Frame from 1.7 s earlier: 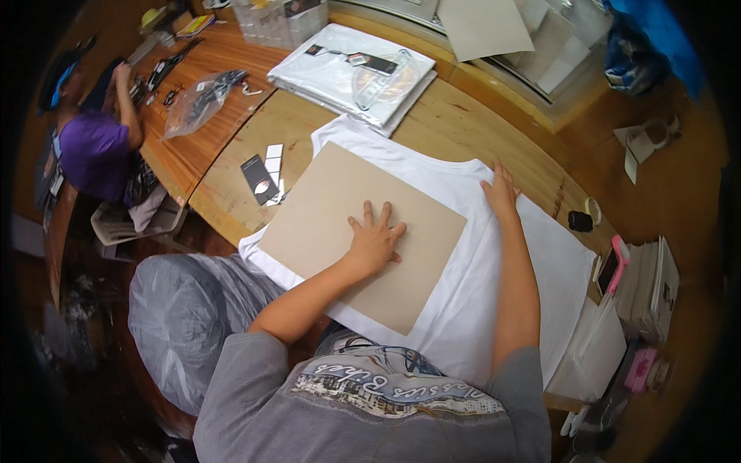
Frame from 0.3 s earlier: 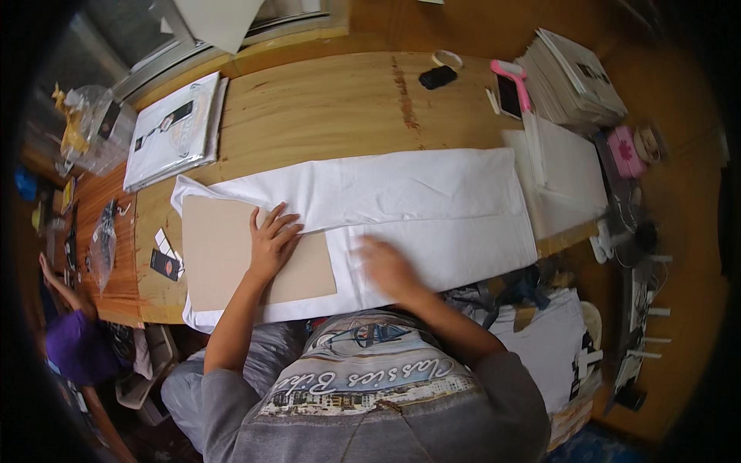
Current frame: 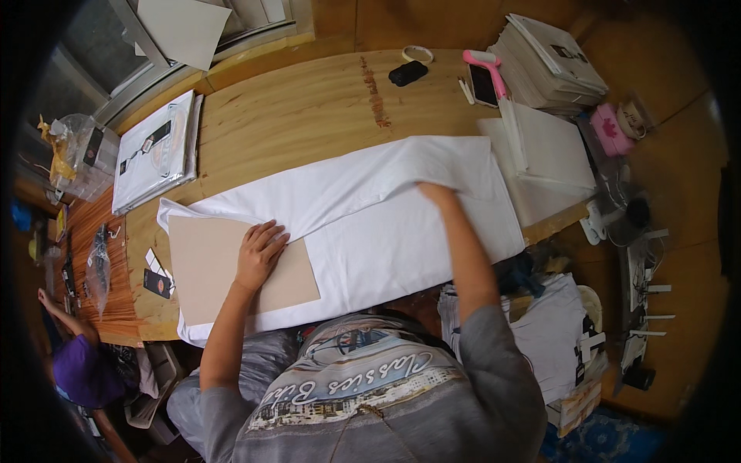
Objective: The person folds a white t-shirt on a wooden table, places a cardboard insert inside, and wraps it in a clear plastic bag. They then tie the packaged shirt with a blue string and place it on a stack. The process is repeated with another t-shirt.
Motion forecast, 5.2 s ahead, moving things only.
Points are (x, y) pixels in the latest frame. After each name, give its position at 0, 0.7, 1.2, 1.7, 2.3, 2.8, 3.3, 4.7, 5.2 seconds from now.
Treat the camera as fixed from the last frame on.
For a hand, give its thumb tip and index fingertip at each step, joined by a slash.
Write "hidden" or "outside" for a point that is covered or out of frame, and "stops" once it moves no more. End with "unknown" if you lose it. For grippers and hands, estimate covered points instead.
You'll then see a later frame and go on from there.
white sleeveless Dickies shirt: (347, 231) (346, 228) (309, 235) (311, 238) (333, 238) (340, 239) (331, 232) (345, 231) (345, 227)
left hand: (281, 247)/(283, 237) (286, 253)/(285, 240) (233, 229)/(233, 218) (167, 237)/(165, 223) (287, 353)/(294, 349) (300, 351)/(310, 332) (272, 284)/(264, 264) (284, 218)/(276, 213) (280, 223)/(276, 215)
right hand: (405, 171)/(410, 155) (449, 158)/(458, 135) (289, 278)/(278, 234) (288, 278)/(279, 236) (529, 230)/(528, 226) (501, 280)/(504, 268) (501, 202)/(500, 189) (513, 203)/(522, 180) (487, 99)/(486, 92)

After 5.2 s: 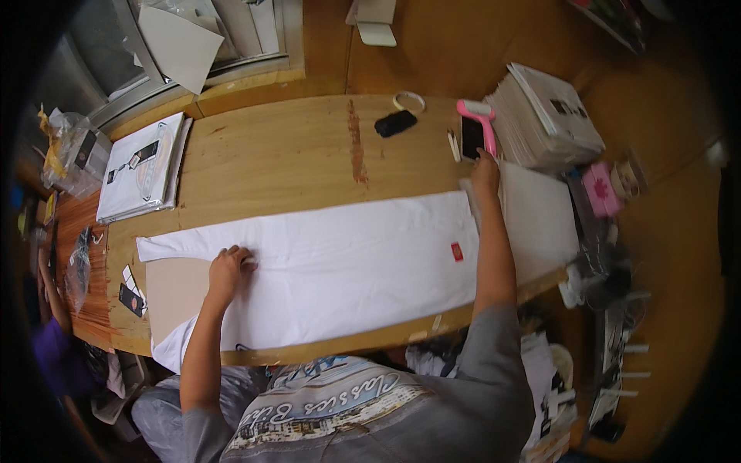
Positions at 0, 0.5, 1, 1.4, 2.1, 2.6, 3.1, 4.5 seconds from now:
white sleeveless Dickies shirt: (318, 272) (295, 286) (294, 264) (295, 272) (290, 274) (294, 266) (277, 284) (278, 280)
pink lint roller: (480, 120) (470, 112) (274, 296) (332, 302) (317, 270) (360, 140) (352, 112) (352, 112)
left hand: (251, 266)/(248, 257) (257, 265)/(248, 255) (254, 256)/(252, 251) (260, 254)/(257, 250) (260, 253)/(256, 250) (264, 251)/(259, 246) (202, 313)/(203, 301) (152, 325)/(142, 315)
right hand: (480, 158)/(479, 151) (493, 125)/(500, 114) (319, 278)/(294, 277) (366, 296)/(342, 288) (308, 280)/(283, 274) (364, 163)/(353, 155) unknown

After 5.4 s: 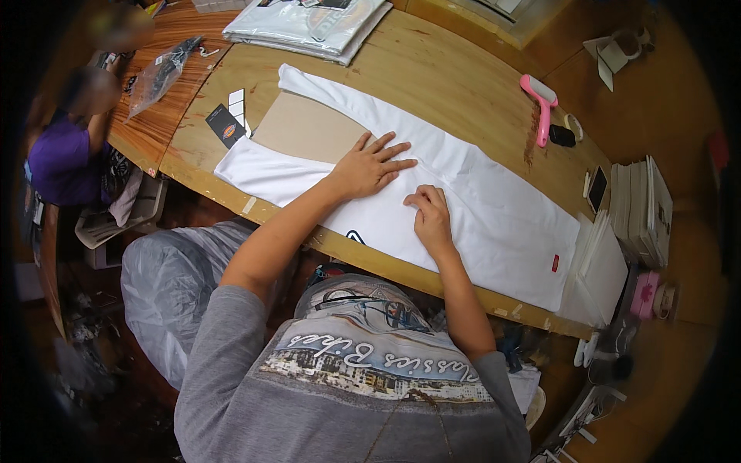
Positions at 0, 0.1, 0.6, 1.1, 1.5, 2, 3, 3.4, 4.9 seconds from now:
white sleeveless Dickies shirt: (405, 197) (406, 198) (411, 196) (441, 210) (443, 206) (441, 206) (424, 197) (434, 202) (412, 208)
left hand: (396, 174)/(413, 161) (395, 174)/(412, 161) (397, 173)/(414, 160) (385, 172)/(404, 156) (512, 278)/(527, 259) (518, 221)/(510, 200) unknown
right hand: (422, 209)/(409, 201) (422, 208)/(410, 202) (429, 210)/(420, 207) (548, 281)/(562, 283) (550, 295)/(556, 295) (505, 287)/(510, 273) (540, 187)/(536, 182) (513, 215)/(514, 192) (411, 109)/(417, 105)

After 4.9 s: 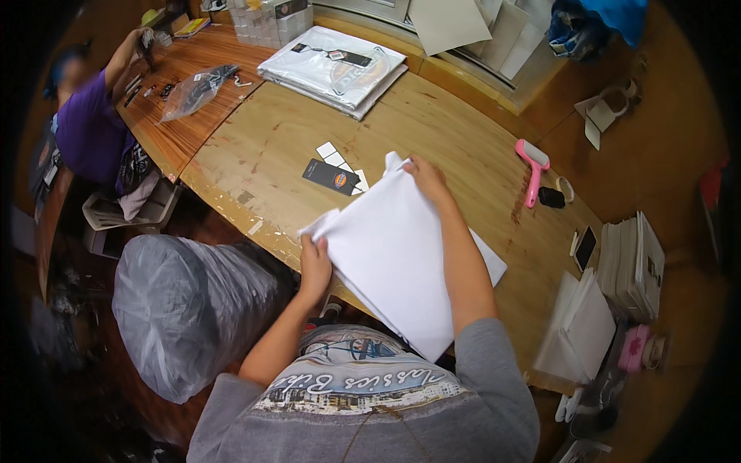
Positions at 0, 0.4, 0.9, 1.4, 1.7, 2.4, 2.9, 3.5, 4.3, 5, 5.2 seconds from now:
white sleeveless Dickies shirt: (399, 255) (391, 251) (385, 251) (388, 251) (393, 244) (411, 227) stops
left hand: (323, 233)/(318, 230) (360, 171)/(352, 169) (362, 172)/(352, 168) (362, 171)/(347, 160) (369, 150)/(360, 139) (328, 273)/(339, 270) (323, 257)/(321, 249) (399, 298)/(422, 271) (428, 299)/(453, 289) (425, 311)/(452, 299) (423, 307)/(445, 299)
right hand: (408, 166)/(414, 162) (456, 202)/(457, 203) (459, 197)/(466, 201) (456, 199)/(474, 199) (463, 186)/(476, 182) (447, 317)/(442, 304) (452, 305)/(466, 293) (463, 295)/(454, 286) (466, 291)/(456, 280) (425, 308)/(429, 294) (437, 303)/(434, 294)

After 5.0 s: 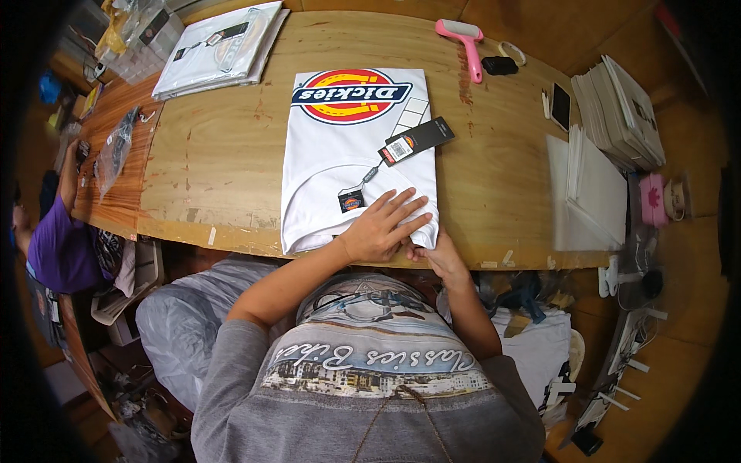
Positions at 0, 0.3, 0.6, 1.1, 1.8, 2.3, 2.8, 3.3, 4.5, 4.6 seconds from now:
white sleeveless Dickies shirt: (360, 160) (359, 159) (360, 155) (363, 158) (362, 156) (362, 159) (362, 161) (373, 182) stops
black and white hang tags: (415, 140) (415, 140) (415, 140) (410, 139) (409, 140) (409, 140) (409, 140) (421, 169) (363, 153) (389, 169)
translucent paper sheet: (597, 185) (597, 185) (597, 185) (597, 185) (597, 185) (597, 185) (597, 185) (597, 185) (600, 182) (577, 142)
left hand: (407, 237)/(429, 214) (404, 233)/(423, 217) (407, 239)/(426, 223) (291, 143)/(284, 137) (295, 145)/(276, 129) (304, 230)/(280, 197) (304, 208)/(282, 166) (371, 190)/(365, 153) (367, 168)/(370, 159) (380, 180)/(380, 167)
right hand: (410, 233)/(408, 216) (422, 223)/(415, 214) (430, 160)/(420, 142) (430, 141)/(422, 126) (425, 142)/(444, 128) (433, 218)/(450, 189) (430, 197)/(440, 175) (432, 169)/(445, 128) (573, 153)/(577, 149) (534, 127)/(536, 117)

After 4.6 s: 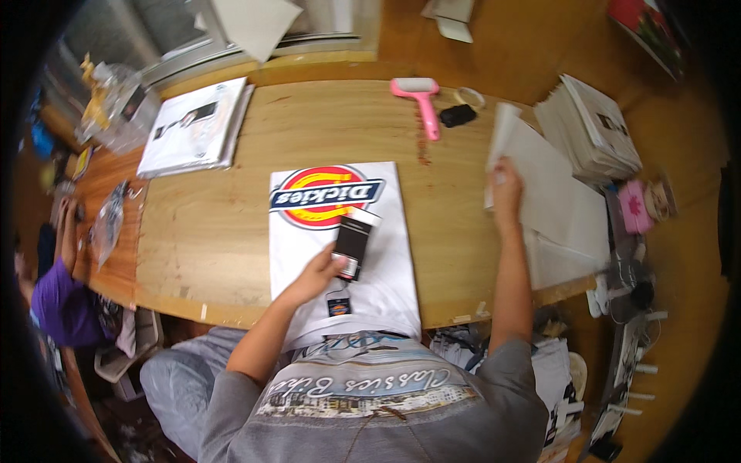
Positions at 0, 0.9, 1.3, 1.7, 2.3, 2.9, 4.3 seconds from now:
black and white hang tags: (352, 244) (327, 221) (327, 212) stops
translucent paper sheet: (538, 179) (332, 194) (324, 185) (328, 180) (328, 180) (328, 180) (332, 197)
black smartphone in light case: (521, 141) (521, 141) (521, 141) (521, 141) (521, 133) (503, 126) (350, 233)
left hand: (343, 257)/(344, 243) (332, 227)/(329, 213) (314, 230)/(313, 201) (313, 231)/(309, 200) (314, 236)/(309, 206) (317, 237)/(312, 206) (292, 184)/(292, 177)
right hand: (493, 174)/(495, 163) (371, 246)/(354, 238) (378, 202)/(373, 197) (462, 123)/(458, 110) (511, 147)/(530, 145) (501, 124)/(497, 125) (373, 171)/(370, 167)

